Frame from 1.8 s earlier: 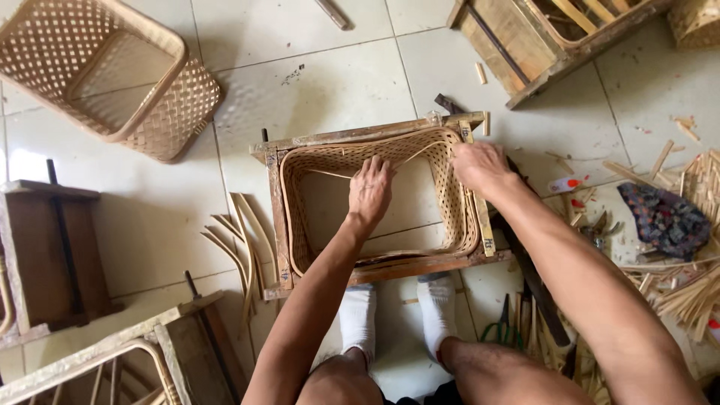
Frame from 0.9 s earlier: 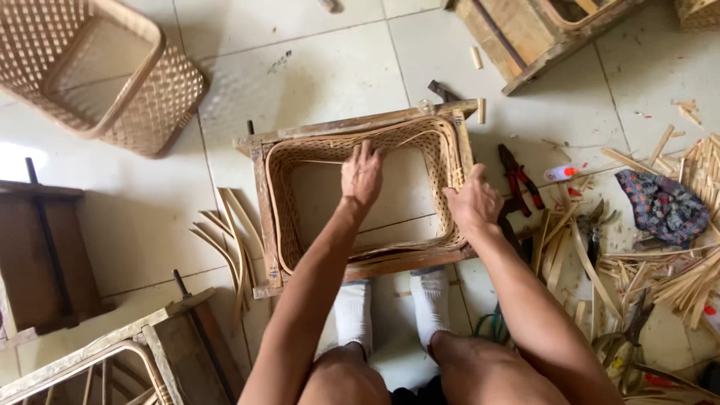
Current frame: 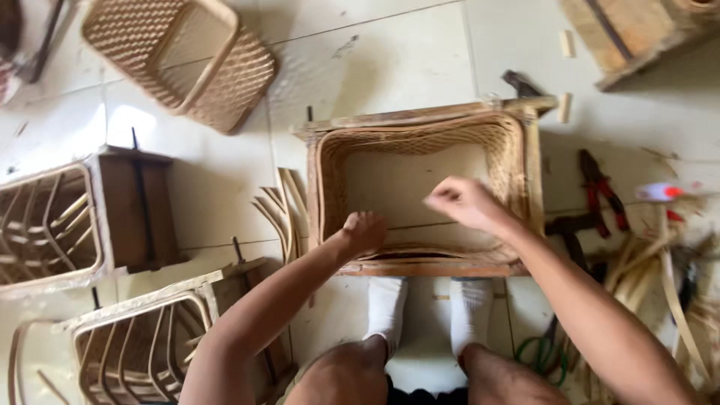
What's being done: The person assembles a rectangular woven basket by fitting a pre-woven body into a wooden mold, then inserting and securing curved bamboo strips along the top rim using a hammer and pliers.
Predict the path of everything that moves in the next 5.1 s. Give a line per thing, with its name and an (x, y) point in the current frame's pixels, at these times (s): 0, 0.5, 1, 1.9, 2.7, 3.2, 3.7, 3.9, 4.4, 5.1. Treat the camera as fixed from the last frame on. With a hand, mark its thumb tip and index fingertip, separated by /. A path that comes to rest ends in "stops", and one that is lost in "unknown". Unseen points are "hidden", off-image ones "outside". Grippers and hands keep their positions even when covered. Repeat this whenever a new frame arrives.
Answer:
wooden mold with woven basket body: (423, 189) (423, 195) (423, 189) (409, 192) (401, 174) (418, 194) (419, 186) (418, 189) (422, 195) (425, 197)
bamboo rim hoop: (422, 191) (429, 202) (428, 197) (422, 204) (416, 188) (422, 199) (422, 195) (423, 196) (434, 198) (436, 198)
left hand: (368, 237)/(371, 232) (361, 242)/(363, 238) (373, 234)/(376, 227) (449, 244)/(437, 248) (444, 281)/(441, 264) (406, 143)/(417, 145) (402, 152)/(411, 154) (399, 145)/(408, 147) (405, 142)/(410, 143) (415, 142)/(429, 131)
right hand: (432, 204)/(437, 200) (397, 255)/(404, 251) (390, 243)/(404, 244) (491, 233)/(493, 231) (471, 240)/(502, 247) (458, 174)/(496, 132) (463, 177)/(497, 132) (463, 177)/(500, 137) (428, 242)/(432, 252) (433, 243)/(427, 244)

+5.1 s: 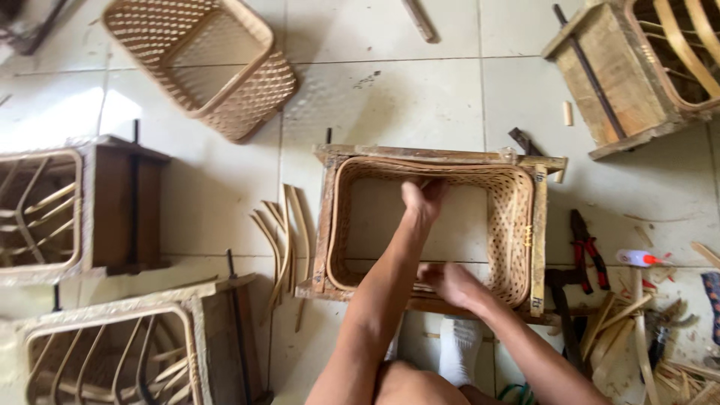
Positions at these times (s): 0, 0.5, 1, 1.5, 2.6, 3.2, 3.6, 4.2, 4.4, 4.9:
wooden mold with woven basket body: (433, 231) (435, 245) (418, 261) (410, 279) (396, 188) (367, 158) (367, 158) hidden hidden hidden
rectangular woven bamboo basket: (200, 62) (200, 62) (200, 62) (200, 62) (171, 82) (125, 108) (141, 119) (65, 62) stops
left hand: (416, 174)/(429, 166) (375, 303)/(376, 278) (387, 306)/(376, 288) (394, 303)/(380, 282) (223, 167)/(181, 130) (171, 159)/(164, 163) (174, 77)/(161, 72) outside outside (100, 68)/(84, 56)
right hand: (426, 275)/(419, 275) (444, 307)/(442, 277) (434, 306)/(435, 283) (445, 293)/(445, 268) (457, 243)/(455, 211) (460, 218)/(459, 196) (315, 86)/(315, 75) outside outside outside

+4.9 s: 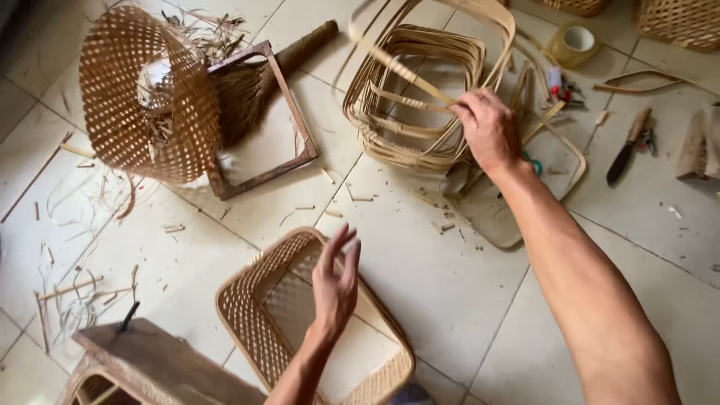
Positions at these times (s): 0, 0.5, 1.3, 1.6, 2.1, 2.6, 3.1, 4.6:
bamboo rim hoop: (433, 45) (514, 109) (610, 319) outside outside outside outside outside
left hand: (355, 246)/(345, 224) (274, 345)/(265, 320) (469, 332)/(476, 335) outside/(494, 375) outside outside outside outside
right hand: (456, 109)/(461, 104) (470, 205)/(471, 202) outside outside outside outside outside outside

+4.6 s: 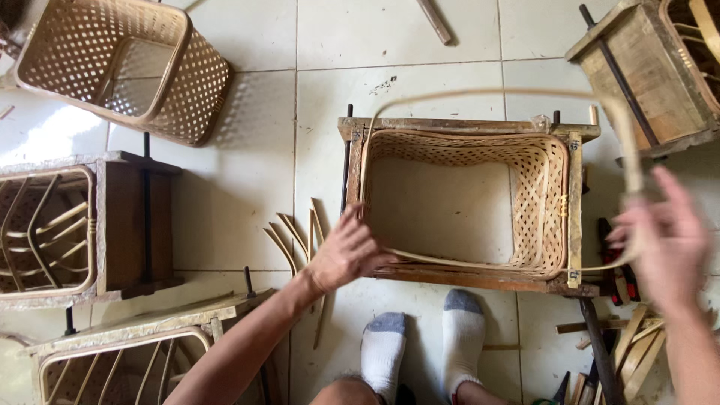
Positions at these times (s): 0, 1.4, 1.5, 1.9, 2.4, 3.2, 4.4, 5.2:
wooden mold with woven basket body: (464, 205) (455, 194) (453, 198) (447, 195) (430, 196) (430, 201) (445, 210) (451, 213)
bamboo rim hoop: (499, 180) (458, 167) (456, 182) (453, 186) (435, 187) (438, 195) (448, 207) (454, 212)
left hand: (396, 274)/(396, 227) (385, 280)/(380, 241) (382, 279)/(376, 245) (386, 281)/(380, 255) (386, 287)/(381, 263) (383, 286)/(380, 268) (356, 197)/(329, 160) (349, 180)/(325, 151)
right hand: (608, 208)/(616, 185) (550, 148)/(560, 150) (548, 164)/(558, 166) (552, 190)/(561, 200) (542, 188)/(549, 200) (537, 193)/(533, 201) (410, 164)/(425, 154) (410, 164)/(429, 164)

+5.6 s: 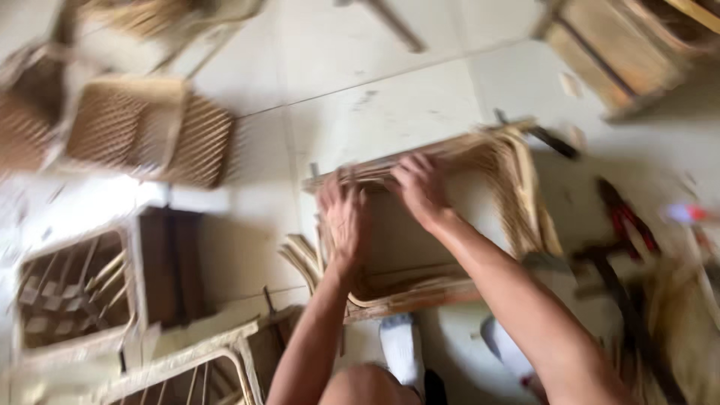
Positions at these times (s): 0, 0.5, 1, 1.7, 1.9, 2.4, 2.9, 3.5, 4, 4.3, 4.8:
wooden mold with woven basket body: (433, 219) (414, 212) (414, 211) (412, 200) (413, 200) (414, 201) (410, 199) (411, 200) (416, 201) (403, 215) (407, 217)
bamboo rim hoop: (433, 218) (417, 213) (416, 209) (413, 202) (414, 200) (414, 203) (411, 201) (411, 202) (417, 201) (405, 214) (402, 215)
left hand: (366, 189)/(351, 159) (400, 170)/(400, 162) (433, 151)/(430, 145) (423, 167)/(430, 156) (428, 172)/(431, 165) (424, 168)/(431, 162) (429, 165)/(426, 164) (422, 162)/(427, 159) (414, 164)/(419, 150) (433, 172)/(409, 121) (414, 174)/(390, 135)
right hand: (383, 173)/(398, 169) (493, 167)/(528, 139) (515, 174)/(521, 165) (520, 170)/(520, 168) (520, 168)/(519, 160) (521, 171)/(522, 167) (516, 166)/(518, 176) (515, 167)/(519, 173) (585, 239)/(593, 224) (513, 286)/(493, 248) (514, 273)/(487, 252)

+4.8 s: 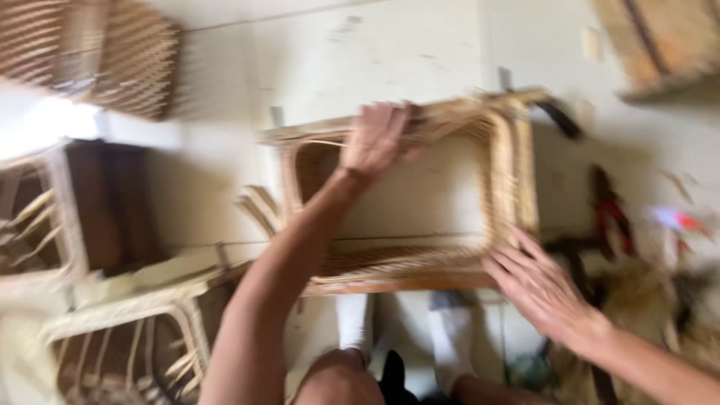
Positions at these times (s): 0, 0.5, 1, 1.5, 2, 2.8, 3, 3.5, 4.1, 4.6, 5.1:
wooden mold with woven basket body: (405, 197) (437, 208) (430, 212) (430, 212) (420, 214) (418, 214) (423, 214) (413, 210) (410, 213) (406, 204) (405, 205)
bamboo rim hoop: (399, 197) (435, 209) (427, 212) (426, 213) (417, 214) (415, 212) (420, 212) (413, 212) (410, 213) (406, 204) (405, 205)
left hand: (420, 152)/(400, 100) (310, 244)/(279, 197) (306, 281)/(292, 251) (299, 267)/(282, 243) (342, 317)/(330, 288) (309, 182)/(290, 153) (309, 178)/(298, 153) (354, 175)/(323, 126) (430, 167)/(407, 115) (426, 156)/(403, 109) (432, 154)/(400, 121)
right hand: (507, 285)/(484, 257) (402, 289)/(408, 270) (400, 293)/(405, 277) (396, 292)/(403, 282) (405, 273)/(400, 267) (381, 155)/(371, 160) (382, 153)/(375, 158) (386, 209)/(380, 201) (402, 290)/(402, 277) (394, 286)/(381, 270) (399, 303)/(373, 262)

